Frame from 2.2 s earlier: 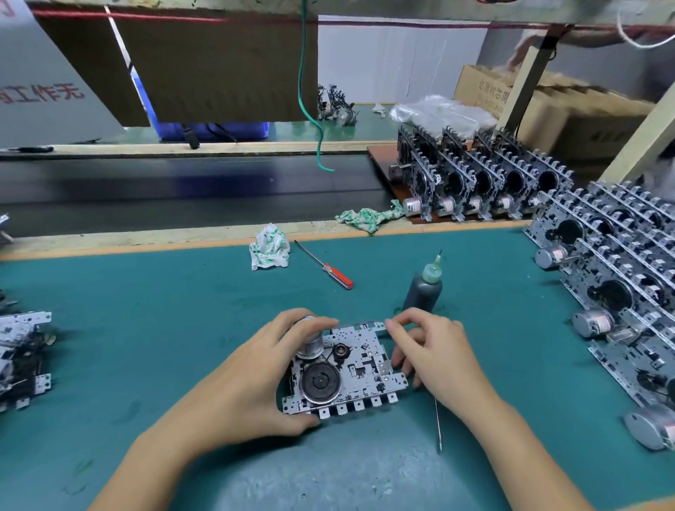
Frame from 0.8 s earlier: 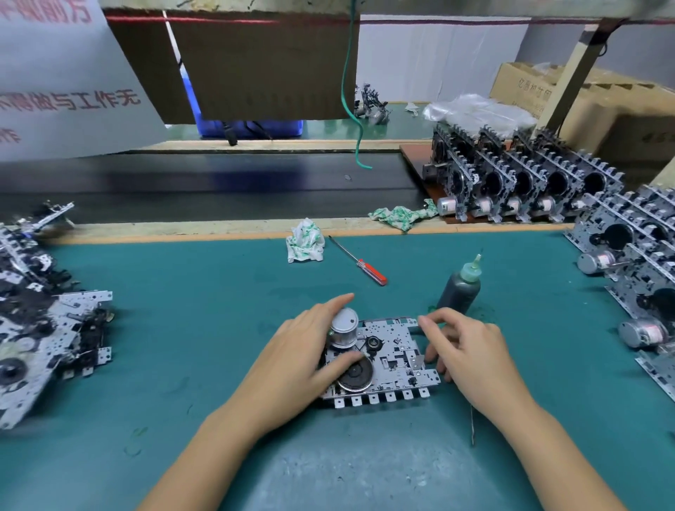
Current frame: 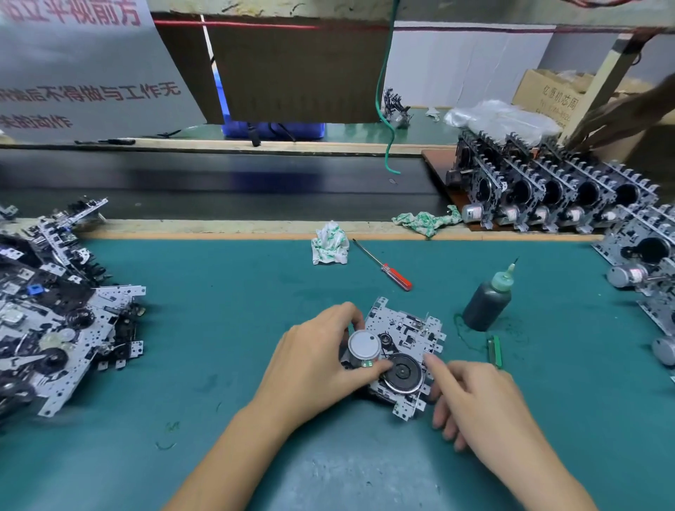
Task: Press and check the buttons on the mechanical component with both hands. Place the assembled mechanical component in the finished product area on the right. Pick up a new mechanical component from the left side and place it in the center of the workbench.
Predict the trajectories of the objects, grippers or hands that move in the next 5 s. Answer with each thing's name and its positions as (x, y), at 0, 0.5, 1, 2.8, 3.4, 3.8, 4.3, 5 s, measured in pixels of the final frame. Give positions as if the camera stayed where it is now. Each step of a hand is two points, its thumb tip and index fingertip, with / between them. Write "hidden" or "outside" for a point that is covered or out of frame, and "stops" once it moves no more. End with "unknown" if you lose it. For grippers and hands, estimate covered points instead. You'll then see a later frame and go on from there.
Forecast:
metal cassette mechanism with motor: (397, 356) (459, 347) hidden hidden hidden hidden hidden outside
metal cassette mechanism with motor: (58, 337) (58, 337) (58, 337) (58, 337) (58, 337) (51, 335) (43, 328) (367, 309)
left hand: (394, 367)/(360, 339) (444, 378)/(404, 336) unknown
right hand: (424, 354)/(430, 403) (483, 306)/(477, 341) unknown

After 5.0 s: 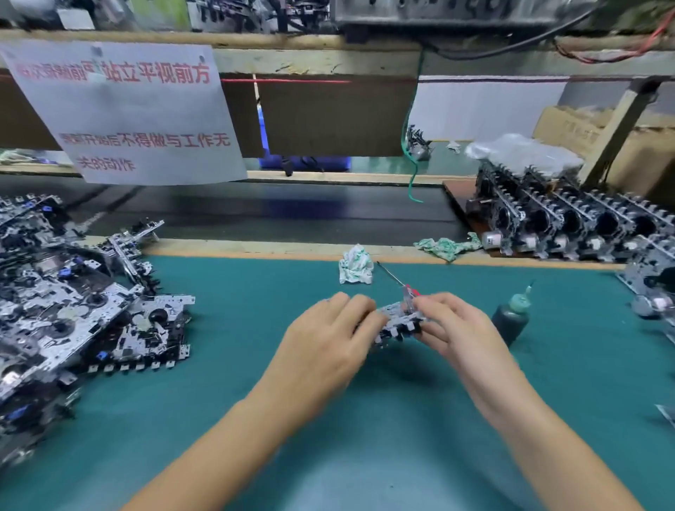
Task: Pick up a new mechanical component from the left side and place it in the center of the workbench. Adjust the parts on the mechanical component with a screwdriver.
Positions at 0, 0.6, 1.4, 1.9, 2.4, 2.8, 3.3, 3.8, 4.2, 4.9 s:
metal cassette mechanism with motor: (392, 321) (435, 388) (432, 386) (430, 386) (427, 387) (423, 389) (427, 358) (406, 379) (399, 379) (398, 379)
green-handled screwdriver: (517, 385) (517, 385) (517, 385) (517, 385) (517, 385) (517, 385) (517, 385) (517, 385) (525, 411) (508, 427)
left hand: (358, 324)/(366, 323) (445, 457)/(440, 339) (426, 438)/(427, 327) (425, 438)/(425, 326) (420, 444)/(423, 329) (419, 447)/(418, 324) (387, 319)/(444, 365) (420, 349)/(446, 361) (384, 321)/(442, 359) (376, 330)/(437, 365)
right hand: (414, 302)/(404, 311) (486, 401)/(474, 376) (475, 401)/(465, 379) (473, 401)/(464, 378) (464, 389)/(462, 353) (434, 445)/(424, 329) (462, 363)/(399, 373) (527, 388)/(499, 378) (477, 418)/(480, 424) (434, 379)/(456, 422)

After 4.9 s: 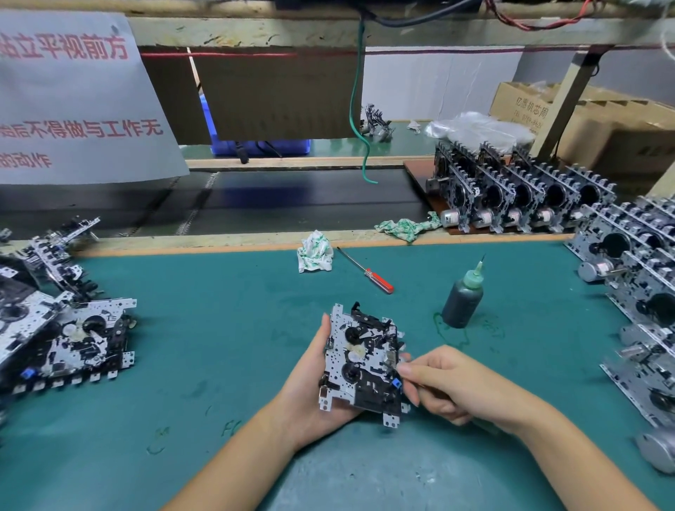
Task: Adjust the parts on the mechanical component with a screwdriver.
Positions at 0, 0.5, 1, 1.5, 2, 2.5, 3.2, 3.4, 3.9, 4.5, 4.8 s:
metal cassette mechanism with motor: (363, 363) (365, 364) (366, 364) (367, 364) (370, 364) (367, 362) (364, 365) (363, 365) (364, 365) (368, 398) (386, 387)
green-handled screwdriver: (454, 406) (454, 414) (454, 411) (455, 414) (461, 408) (470, 405) (441, 369) (438, 364) (437, 361) (450, 370) (450, 363)
left hand: (333, 317)/(395, 347) (337, 315)/(396, 344) (339, 315)/(397, 344) (339, 315)/(395, 344) (340, 315)/(395, 341) (331, 312)/(393, 341) (324, 310)/(395, 341) (330, 315)/(394, 343) (334, 317)/(391, 340) (371, 333)/(401, 371) (335, 298)/(376, 359)
right hand: (391, 362)/(412, 402) (392, 370)/(419, 410) (393, 363)/(429, 410) (393, 365)/(433, 414) (390, 365)/(447, 400) (415, 335)/(447, 388) (386, 366)/(398, 363) (385, 368)/(398, 362) (384, 364)/(397, 366) (419, 401)/(400, 360) (415, 429)/(439, 399)

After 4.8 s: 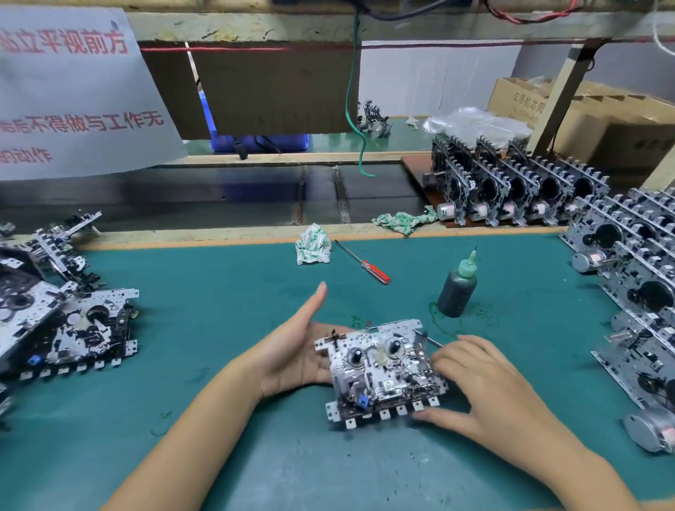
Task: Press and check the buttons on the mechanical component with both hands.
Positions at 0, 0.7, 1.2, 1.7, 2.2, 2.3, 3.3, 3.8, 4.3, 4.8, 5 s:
metal cassette mechanism with motor: (382, 372) (380, 352) (379, 350) (381, 354) stops
left hand: (332, 286)/(372, 346) (373, 395)/(312, 393) (363, 394)/(310, 396) (376, 409)/(313, 401) (365, 411)/(314, 395) (359, 398)/(312, 400) (373, 422)/(308, 393) (364, 407)/(315, 399) (375, 403)/(321, 398) (372, 409)/(314, 393) (357, 391)/(310, 396)
right hand: (409, 411)/(434, 384) (404, 378)/(440, 379) (402, 381)/(437, 382) (404, 385)/(438, 382) (404, 385)/(439, 384) (402, 388)/(440, 386) (403, 384)/(443, 383) (406, 385)/(443, 383) (405, 388)/(442, 387) (406, 388)/(443, 388) (403, 402)/(445, 391)

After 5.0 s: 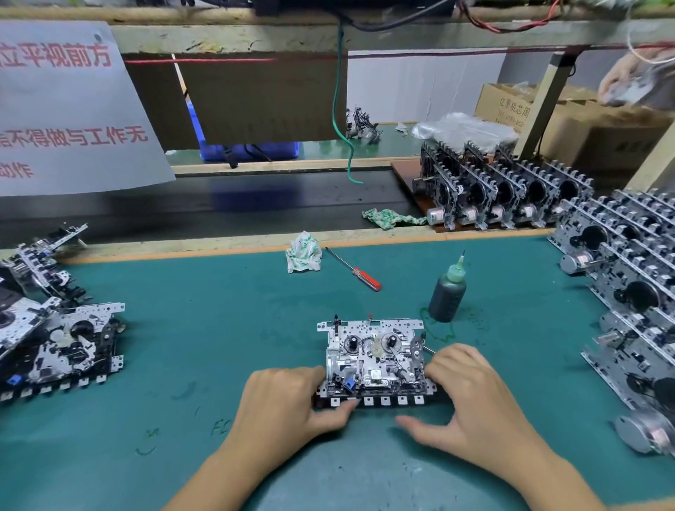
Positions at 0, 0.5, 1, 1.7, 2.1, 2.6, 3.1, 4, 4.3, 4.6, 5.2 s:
metal cassette mechanism with motor: (374, 362) (372, 363) (376, 366) (362, 355) (363, 354) (373, 355) stops
green-handled screwdriver: (432, 352) (431, 352) (434, 353) hidden hidden hidden hidden (449, 364) stops
left hand: (348, 401)/(301, 407) (363, 405)/(308, 409) (371, 438)/(309, 416) (323, 318)/(291, 372) (324, 322)/(291, 356) (378, 324)/(390, 323) (379, 328)/(397, 317) (377, 329)/(397, 316) (377, 330)/(396, 315) (377, 331)/(397, 311) (378, 331)/(396, 319)
right hand: (395, 411)/(438, 398) (393, 409)/(435, 401) (389, 398)/(434, 394) (396, 327)/(413, 389) (399, 326)/(433, 374) (378, 365)/(384, 337) (379, 364)/(377, 335) (404, 351)/(405, 323) (409, 353)/(405, 331) (378, 364)/(383, 323) (376, 363)/(376, 333)

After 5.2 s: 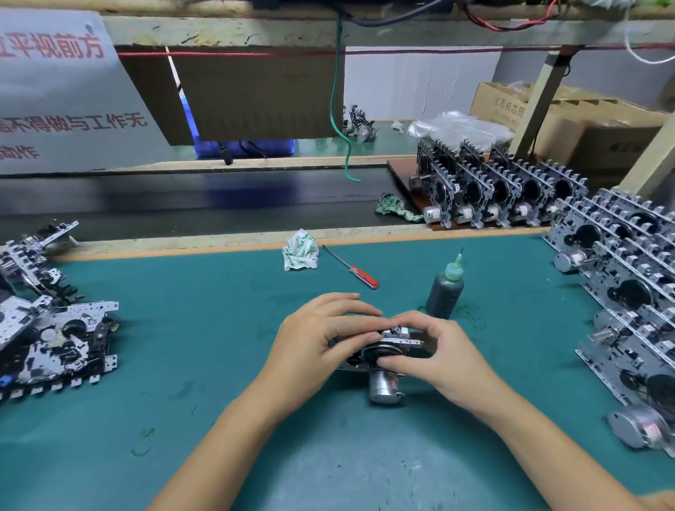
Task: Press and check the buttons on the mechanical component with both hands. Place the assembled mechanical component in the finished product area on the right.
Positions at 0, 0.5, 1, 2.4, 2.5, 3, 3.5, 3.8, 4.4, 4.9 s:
metal cassette mechanism with motor: (374, 354) (375, 355) (367, 355) (599, 261) (596, 269) (606, 290) hidden hidden hidden hidden
metal cassette mechanism with motor: (13, 318) (13, 318) (13, 318) (13, 318) (13, 318) (13, 318) (13, 318) (13, 318) outside outside
left hand: (377, 329)/(395, 317) (379, 327)/(397, 316) (371, 332)/(381, 312) (583, 227)/(580, 208) (574, 253)/(576, 222) (585, 292)/(595, 244) (528, 262)/(533, 240) (286, 308)/(291, 296) (19, 363)/outside outside
right hand: (375, 361)/(375, 331) (394, 374)/(413, 368) (383, 328)/(404, 321) (589, 229)/(632, 254) (587, 239)/(628, 263) (599, 252)/(625, 273) (527, 246)/(541, 252) (274, 300)/(290, 303) (37, 325)/(52, 315) (32, 312)/(31, 309)

